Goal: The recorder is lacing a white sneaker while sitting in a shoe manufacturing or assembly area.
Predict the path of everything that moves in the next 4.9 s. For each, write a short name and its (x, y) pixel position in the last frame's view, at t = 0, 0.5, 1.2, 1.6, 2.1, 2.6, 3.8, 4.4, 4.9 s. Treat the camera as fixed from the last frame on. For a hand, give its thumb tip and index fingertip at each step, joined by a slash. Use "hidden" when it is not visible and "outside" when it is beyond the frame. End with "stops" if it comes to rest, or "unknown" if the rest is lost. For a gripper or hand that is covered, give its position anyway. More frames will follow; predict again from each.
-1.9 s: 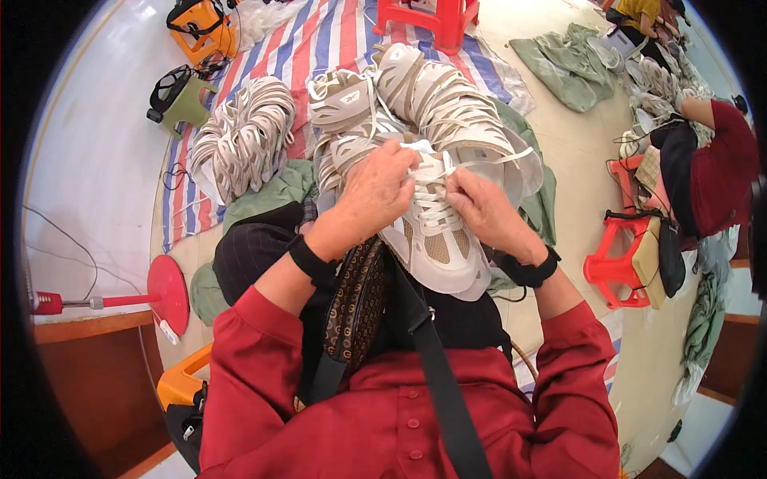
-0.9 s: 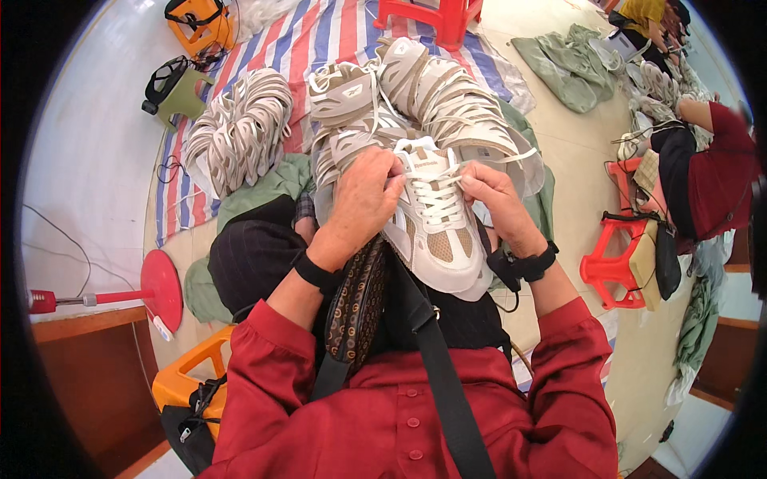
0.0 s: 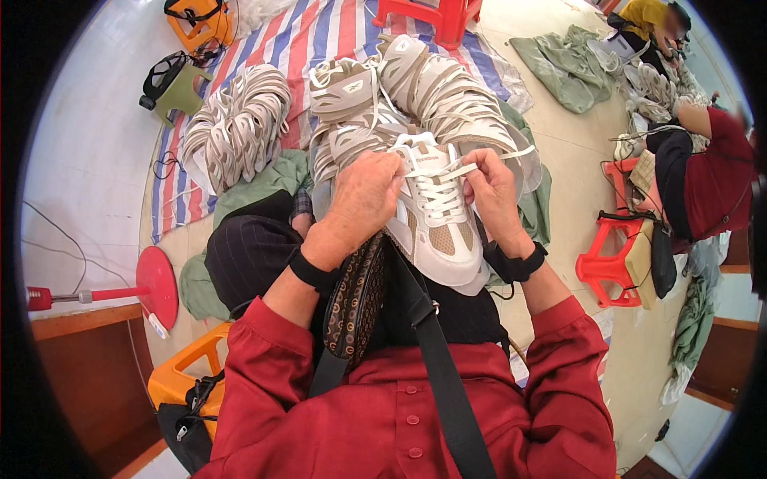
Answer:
left hand: (398, 180)/(396, 172) (358, 166)/(365, 160) (357, 184)/(361, 164) (389, 169)/(396, 156) (382, 178)/(387, 170) (357, 188)/(365, 179) (132, 199)/(134, 205) (267, 151)/(274, 141) (383, 163)/(385, 160)
right hand: (467, 168)/(464, 165) (458, 177)/(457, 173) (462, 173)/(458, 157) (455, 168)/(454, 162) (477, 170)/(470, 162) (495, 165)/(488, 159) (583, 253)/(583, 258) (571, 237)/(568, 223) (461, 159)/(460, 163)

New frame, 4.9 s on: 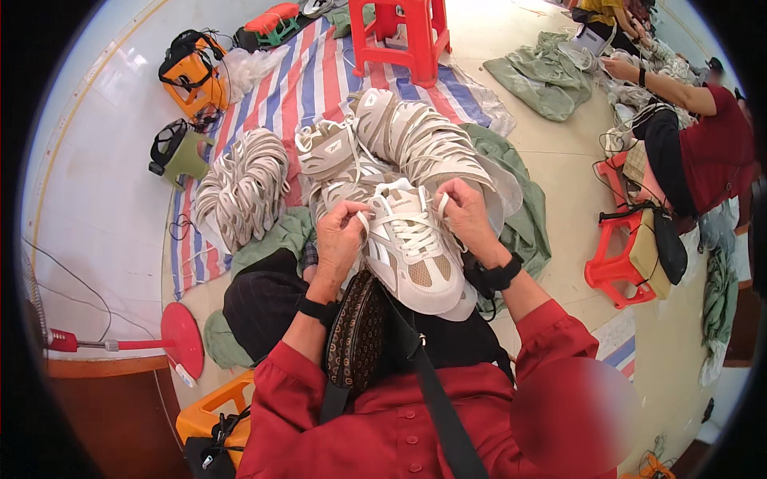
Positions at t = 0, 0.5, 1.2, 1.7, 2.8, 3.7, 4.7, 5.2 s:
white flat shoelace: (409, 228) (413, 228) (412, 230) (417, 223) (399, 224) (399, 230) (392, 235) (419, 215)
left hand: (367, 212)/(369, 209) (373, 217)/(376, 209) (374, 224)/(379, 216) (381, 217)/(385, 208) (365, 218)/(359, 220) (367, 218)/(363, 221) (368, 210)/(369, 208) (377, 206)/(380, 202)
right hand: (437, 197)/(437, 200) (441, 205)/(443, 206) (433, 204)/(435, 205) (437, 202)/(441, 204) (426, 205)/(425, 202) (389, 211)/(387, 207) (381, 217)/(378, 213) (553, 145)/(549, 138)

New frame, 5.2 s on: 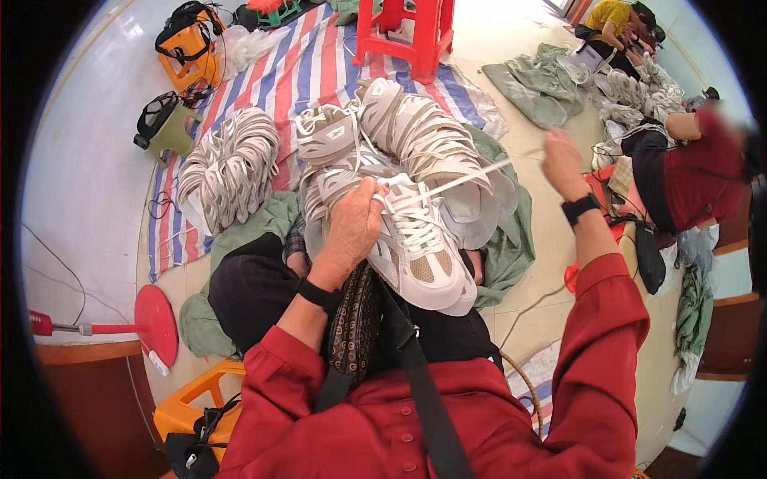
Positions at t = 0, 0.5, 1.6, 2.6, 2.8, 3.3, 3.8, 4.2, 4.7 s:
white flat shoelace: (416, 210) (411, 213) (409, 214) (411, 224) (409, 224) (410, 224) stops
left hand: (377, 197)/(381, 193) (381, 215)/(379, 199) (376, 171)/(384, 167) (406, 201)/(411, 202) (409, 203)/(415, 203) (410, 207)/(417, 204) (411, 208)/(418, 204) (412, 207)/(412, 206) (390, 197)/(385, 191)
right hand: (549, 154)/(546, 146) (453, 180)/(451, 174) (453, 212)/(452, 207) (438, 212)/(430, 203) (432, 216)/(426, 205) (433, 203)/(434, 206) (434, 203)/(436, 209) (429, 199)/(428, 205) (446, 180)/(432, 193)

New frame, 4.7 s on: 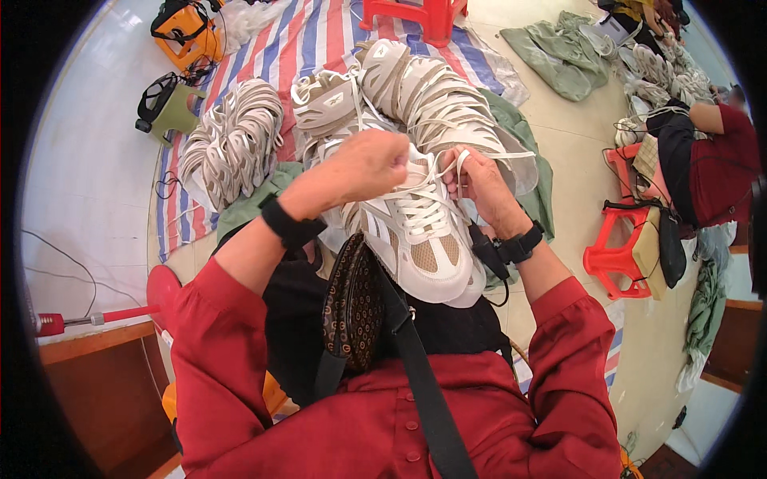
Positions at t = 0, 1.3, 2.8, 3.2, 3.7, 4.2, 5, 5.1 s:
left hand: (394, 170)/(389, 164) (345, 195)/(351, 169) (344, 174)/(350, 161) (323, 173)/(331, 158) (316, 176)/(321, 164) (335, 198)/(341, 186) (371, 192)/(372, 181) (371, 192)/(372, 183)
right hand: (459, 151)/(443, 165) (450, 164)/(450, 175) (460, 153)/(448, 167) (449, 159)/(443, 169) (461, 157)/(456, 157) (461, 167)/(456, 159) (455, 165)/(454, 156) (456, 164)/(455, 155)

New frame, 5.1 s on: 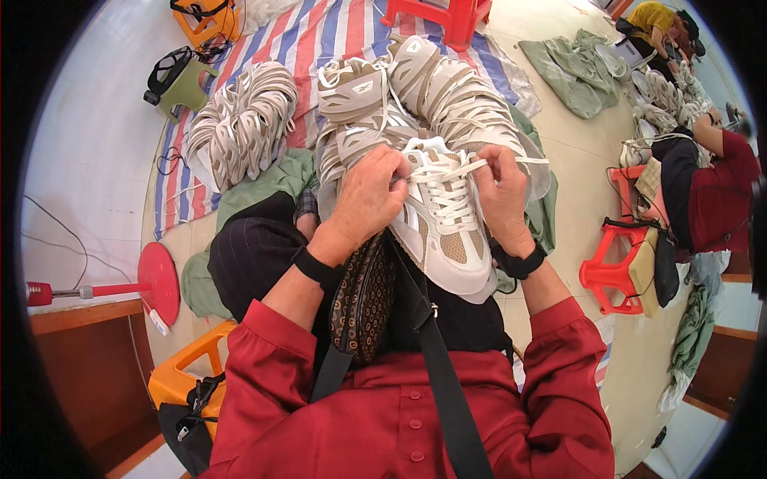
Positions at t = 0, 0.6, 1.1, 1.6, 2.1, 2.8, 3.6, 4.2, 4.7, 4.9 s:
left hand: (397, 182)/(399, 173) (384, 175)/(388, 167) (369, 175)/(379, 161) (388, 185)/(388, 178) (409, 187)/(412, 188) (400, 192)/(404, 196) (383, 185)/(388, 178) (373, 183)/(378, 178) (384, 186)/(381, 183) (387, 193)/(385, 192)
right hand: (482, 164)/(482, 156) (478, 171)/(478, 163) (475, 173)/(478, 168) (471, 173)/(475, 178) (471, 178)/(473, 180) (472, 181)/(474, 182) (472, 177)/(473, 178) (476, 182)/(478, 182) stops

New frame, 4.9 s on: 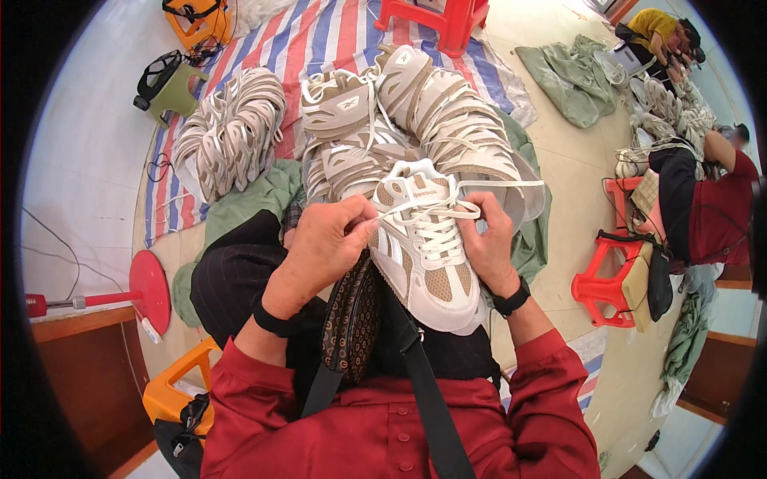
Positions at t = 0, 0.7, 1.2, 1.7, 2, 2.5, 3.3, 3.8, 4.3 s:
left hand: (370, 223)/(368, 221) (377, 237)/(375, 226) (354, 206)/(358, 193) (336, 210)/(344, 194) (364, 225)/(370, 214) (376, 223)/(384, 214) (343, 220)/(348, 203) (336, 218)/(338, 210) (341, 216)/(346, 208)
right hand: (460, 209)/(466, 204) (470, 197)/(466, 199) (466, 197)/(465, 202) (466, 198)/(466, 201) (462, 201)/(464, 203) (469, 210)/(469, 203) (479, 205)/(474, 191) (509, 179)/(504, 171) (484, 206)/(483, 205)

